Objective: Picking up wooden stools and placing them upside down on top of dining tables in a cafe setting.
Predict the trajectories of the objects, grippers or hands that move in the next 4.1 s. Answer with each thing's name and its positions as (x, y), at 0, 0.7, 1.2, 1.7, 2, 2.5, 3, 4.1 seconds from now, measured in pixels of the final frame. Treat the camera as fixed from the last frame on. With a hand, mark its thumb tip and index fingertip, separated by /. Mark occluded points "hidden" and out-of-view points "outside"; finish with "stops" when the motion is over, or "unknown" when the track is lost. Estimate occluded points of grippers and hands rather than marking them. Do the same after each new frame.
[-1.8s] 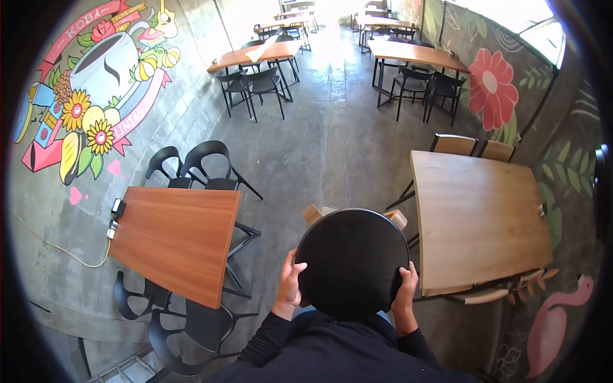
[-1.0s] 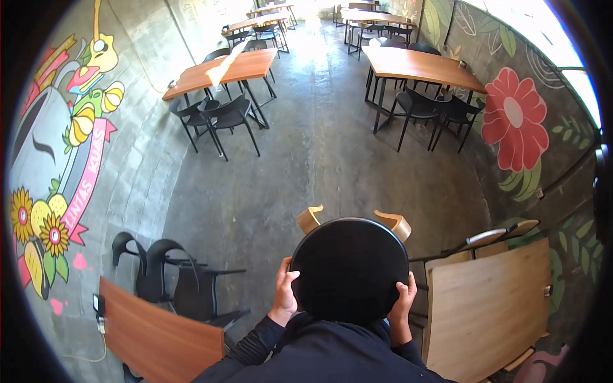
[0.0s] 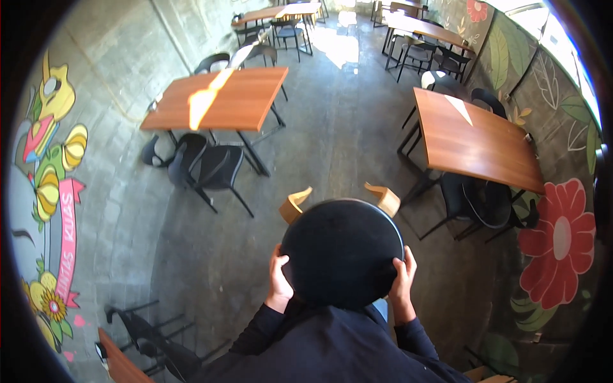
round black stool with wooden legs: (342, 253) (361, 88) (350, 53) (361, 30) (356, 17) (351, 6) (358, 1) outside
left hand: (283, 257)/(287, 245) (317, 103)/(319, 102) (317, 69)/(319, 69) (339, 33)/(342, 35) (333, 27)/(334, 29) (333, 15)/(333, 16) (343, 4)/(344, 6) outside
right hand: (397, 257)/(398, 248) (395, 109)/(392, 106) (376, 68)/(376, 69) (384, 54)/(382, 53) (376, 29)/(376, 29) (368, 17)/(367, 16) (371, 11)/(370, 12) (382, 5)/(383, 7)

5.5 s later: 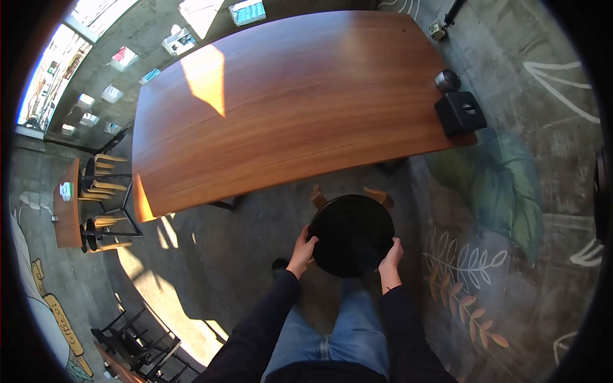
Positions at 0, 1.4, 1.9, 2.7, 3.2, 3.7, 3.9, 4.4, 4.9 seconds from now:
round black stool with wooden legs: (351, 236) (332, 191) hidden hidden hidden hidden hidden hidden hidden
left hand: (314, 234)/(308, 222) (280, 330)/(278, 330) outside outside outside outside outside outside outside
right hand: (394, 232)/(388, 230) (299, 306)/(292, 302) (184, 358)/(185, 361) outside outside outside outside outside outside

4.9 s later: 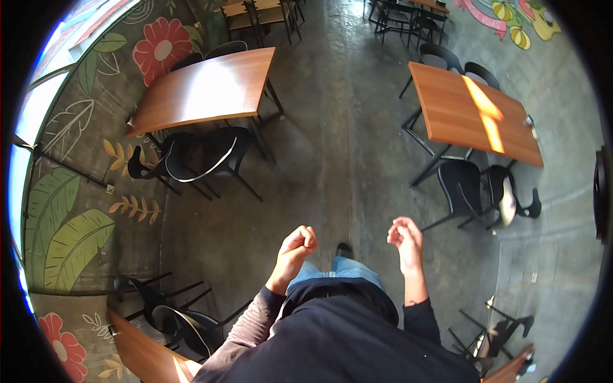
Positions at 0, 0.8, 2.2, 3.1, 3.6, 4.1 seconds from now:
left hand: (311, 249)/(305, 245) (317, 53)/(312, 52) outside outside outside outside
right hand: (401, 224)/(396, 221) (363, 69)/(359, 69) (363, 3)/(362, 4) outside outside outside

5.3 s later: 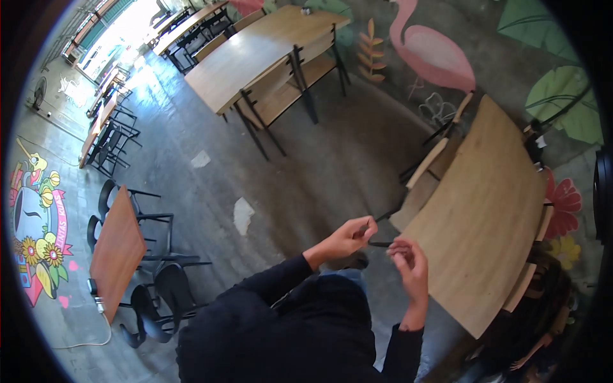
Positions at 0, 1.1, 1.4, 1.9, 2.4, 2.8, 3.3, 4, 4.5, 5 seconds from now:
round black stool with wooden legs: hidden hidden (548, 273) (548, 273) (548, 273) (548, 273) (539, 279) (559, 276) (542, 303) (514, 355)
left hand: (365, 245)/(366, 239) (492, 362)/(498, 356) (515, 363)/(518, 358) (552, 318)/(552, 314) (567, 278)/(569, 275) (546, 274)/(546, 273) (536, 283)/(529, 279) (553, 277)/(550, 273) (527, 317)/(526, 314) (497, 379)/(494, 377)
right hand: (397, 258)/(397, 244) (507, 350)/(499, 344) (528, 351)/(521, 345) (556, 316)/(553, 310) (572, 281)/(567, 275) (552, 275)/(550, 272) (543, 279)/(545, 278) (569, 272)/(565, 270) (554, 284)/(548, 280) (522, 329)/(514, 330)

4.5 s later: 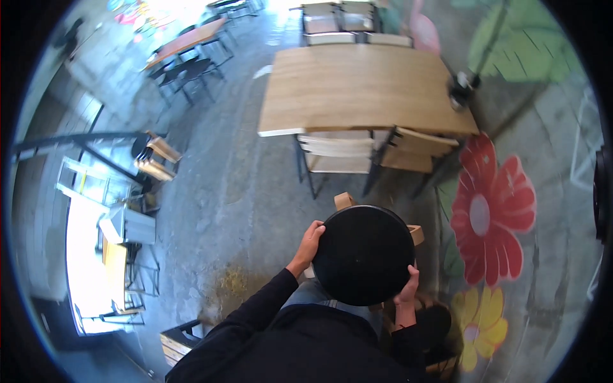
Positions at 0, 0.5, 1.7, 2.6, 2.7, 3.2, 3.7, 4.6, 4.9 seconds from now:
round black stool with wooden legs: (364, 255) (251, 220) (195, 85) (227, 39) (230, 33) (241, 17) (247, 5) outside outside
left hand: (323, 227)/(327, 228) (211, 220)/(215, 215) (172, 110)/(175, 107) (207, 53)/(208, 53) (211, 46)/(212, 45) (227, 22)/(228, 22) (233, 13)/(234, 14) outside outside
right hand: (412, 266)/(405, 251) (296, 209)/(290, 202) (217, 76)/(222, 68) (247, 34)/(249, 33) (248, 30)/(251, 29) (258, 17)/(260, 17) (262, 2)/(263, 2) outside outside

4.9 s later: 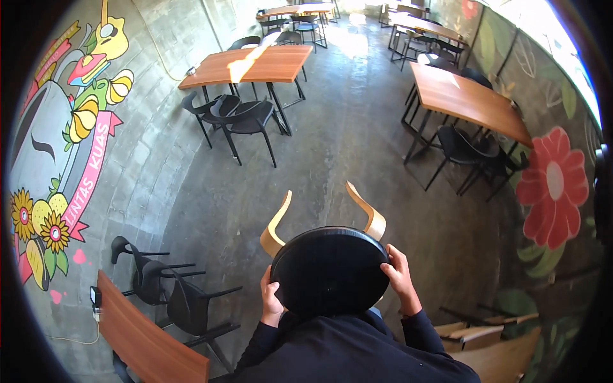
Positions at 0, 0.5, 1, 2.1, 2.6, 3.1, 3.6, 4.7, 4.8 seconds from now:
round black stool with wooden legs: (330, 272) (345, 145) (363, 82) (367, 31) (369, 21) (370, 13) (370, 10) (378, 4) (380, 3)
left hand: (274, 280)/(277, 261) (304, 140)/(310, 140) (333, 79)/(335, 80) (348, 27)/(352, 31) (353, 19)/(355, 22) (355, 11)/(358, 13) (357, 8)/(358, 9) outside/(370, 2) outside/(372, 2)
right hand: (382, 265)/(389, 262) (388, 141)/(394, 150) (390, 77)/(393, 84) (384, 30)/(386, 35) (382, 19)/(385, 23) (384, 13)/(383, 15) (382, 11)/(382, 12) (389, 7)/(388, 8) (391, 7)/(390, 7)

